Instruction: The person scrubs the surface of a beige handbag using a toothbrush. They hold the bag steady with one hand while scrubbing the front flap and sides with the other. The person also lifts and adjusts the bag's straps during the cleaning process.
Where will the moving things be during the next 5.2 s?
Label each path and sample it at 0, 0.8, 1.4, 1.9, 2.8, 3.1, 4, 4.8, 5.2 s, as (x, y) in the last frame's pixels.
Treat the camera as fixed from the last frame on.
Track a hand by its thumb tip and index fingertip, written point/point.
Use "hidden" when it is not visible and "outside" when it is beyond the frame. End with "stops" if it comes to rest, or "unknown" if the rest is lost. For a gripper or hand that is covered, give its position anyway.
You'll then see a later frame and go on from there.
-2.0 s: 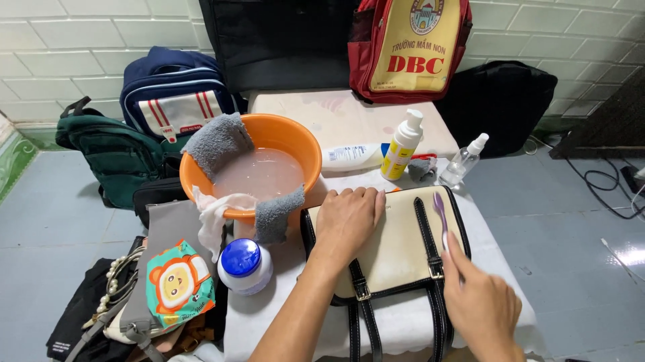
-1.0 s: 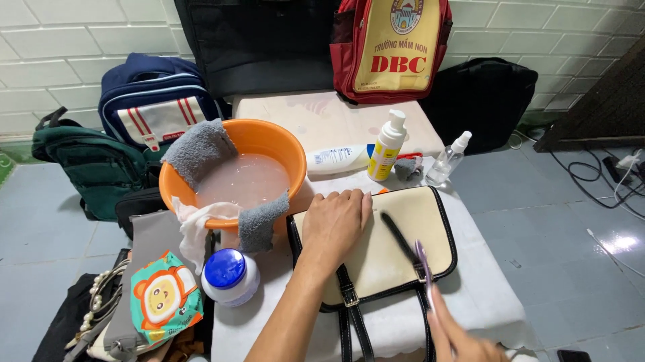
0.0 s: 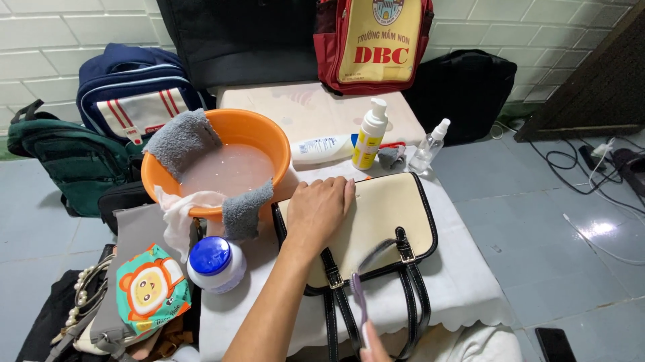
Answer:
beige handbag with black straps: (359, 233) (359, 233) (359, 233) (354, 234) (380, 249) (377, 231) (385, 256) (388, 263) (384, 264)
purple toothbrush: (364, 322) (374, 304) (484, 293) (436, 243) (531, 217) (492, 184) (436, 193) (423, 101) (392, 126)
left hand: (349, 180)/(337, 193) (348, 181)/(337, 194) (295, 280)/(284, 252) (322, 303)/(284, 270) (338, 303)/(280, 264) (339, 252)/(294, 228) (337, 194)/(299, 221) (325, 205)/(308, 234) (330, 209)/(309, 237)
right hand: (368, 336)/(371, 316) (380, 330)/(375, 305) (472, 317)/(463, 311) (420, 246)/(416, 269) (491, 228)/(471, 254) (462, 196)/(449, 218) (400, 244)/(420, 170) (384, 108)/(373, 116) (372, 120)/(362, 134)

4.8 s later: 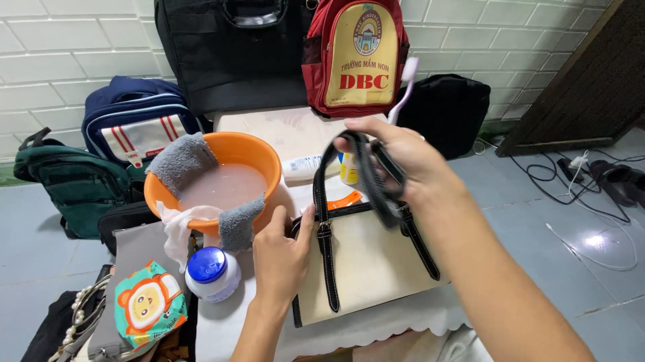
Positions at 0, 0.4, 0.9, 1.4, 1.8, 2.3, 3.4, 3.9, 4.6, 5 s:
beige handbag with black straps: (367, 261) (364, 264) (364, 259) (360, 245) (360, 247) (357, 247) (359, 247) (353, 244) stops
purple toothbrush: (392, 119) (367, 140) (400, 174) (393, 286) (352, 320) (381, 316) (366, 320) (387, 313) (404, 306) (378, 310)
left hand: (311, 212)/(295, 239) (315, 215)/(296, 241) (305, 209)/(292, 236) (295, 233)/(291, 211) (295, 233)/(292, 211) (294, 234)/(290, 212) (296, 236)/(291, 215) (303, 229)/(283, 205) stops
right hand: (359, 125)/(351, 132) (350, 136)/(342, 148) (408, 192)/(399, 208) (402, 306)/(393, 307) (374, 338)/(371, 332) (388, 337)/(389, 337) (379, 338)/(376, 341) (391, 341)/(388, 323) (411, 320)/(391, 337) (382, 320)/(381, 355)

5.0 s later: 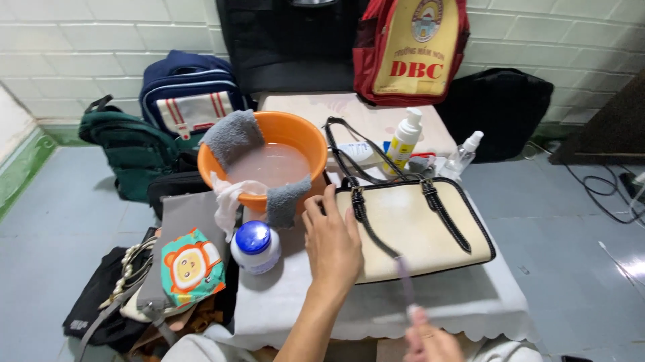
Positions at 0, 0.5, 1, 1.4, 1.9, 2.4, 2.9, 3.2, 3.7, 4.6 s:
purple toothbrush: (411, 305) (418, 295) (399, 296) (405, 299) (419, 296) (444, 293) (400, 290) (399, 290) (397, 293) (426, 276)
left hand: (350, 213)/(330, 188) (367, 210)/(341, 172) (365, 202)/(349, 172) (364, 203)/(348, 172) (365, 202)/(349, 172) (364, 204)/(348, 173) (394, 186)/(383, 155) (420, 168)/(410, 158) (400, 218)/(399, 179) (341, 237)/(323, 208)
right hand: (415, 315)/(411, 349) (427, 297)/(418, 331) (415, 311)/(402, 315) (421, 313)/(412, 310) (429, 311)/(418, 316) (445, 308)/(431, 321) (405, 306)/(396, 325) (406, 305)/(397, 336) (406, 308)/(395, 340) (424, 290)/(425, 332)

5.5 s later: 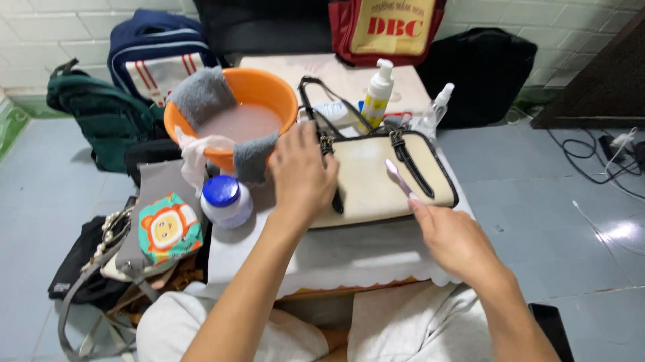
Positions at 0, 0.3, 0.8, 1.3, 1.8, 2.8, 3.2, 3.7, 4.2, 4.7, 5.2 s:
purple toothbrush: (412, 197) (402, 204) (356, 232) (366, 201) (400, 180) (351, 205) (350, 188) (330, 177) (324, 227) (322, 238) (331, 231)
left hand: (330, 161)/(310, 124) (334, 148)/(322, 125) (324, 154)/(322, 121) (316, 145)/(316, 124) (318, 145)/(317, 126) (298, 136)/(319, 134) (283, 138)/(320, 134) (293, 142)/(318, 135) (302, 135)/(318, 134) (325, 139)/(319, 134) (316, 142)/(317, 134)
right hand: (417, 198)/(420, 232) (402, 220)/(397, 223) (374, 242)/(378, 251) (374, 214)/(376, 219) (400, 194)/(409, 213) (353, 218)/(361, 230) (354, 206)/(355, 216) (331, 202)/(341, 213) (331, 228)/(340, 233) (325, 236)/(330, 236) (335, 229)/(344, 238)

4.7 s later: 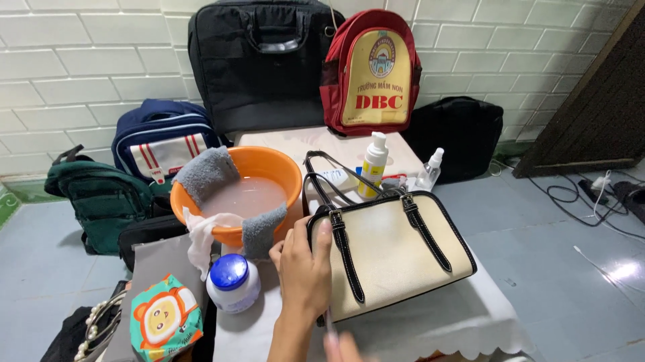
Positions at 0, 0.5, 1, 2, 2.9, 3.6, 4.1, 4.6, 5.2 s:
purple toothbrush: (332, 330) (341, 321) (340, 245) (353, 322) (348, 303) (364, 269) (376, 244) (376, 228) (379, 232)
left hand: (329, 229)/(321, 221) (319, 231)/(319, 222) (315, 230)/(317, 223) (311, 228)/(318, 229) (310, 229)/(319, 232) (308, 230)/(317, 232) (317, 231)/(321, 232) stops
right hand: (335, 328)/(340, 326) (345, 319)/(355, 328) (340, 266)/(355, 284) (357, 336)/(380, 352) (352, 318)/(372, 341) unknown

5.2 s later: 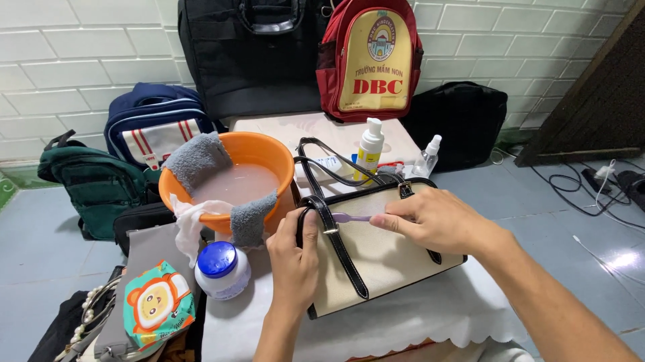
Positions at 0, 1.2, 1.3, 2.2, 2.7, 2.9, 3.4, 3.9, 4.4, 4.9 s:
purple toothbrush: (375, 218) (386, 223) (386, 219) (390, 222) (388, 238) (366, 250) (396, 205) (385, 236) (389, 227) (380, 221)
right hand: (377, 218)/(396, 234) (386, 232)/(412, 254) (389, 225)/(414, 251) (391, 227)/(421, 257) (389, 244)/(418, 264) (380, 246)/(405, 260) (394, 215)/(422, 241) (386, 241)/(422, 262) (385, 232)/(419, 258) (374, 231)/(404, 250)

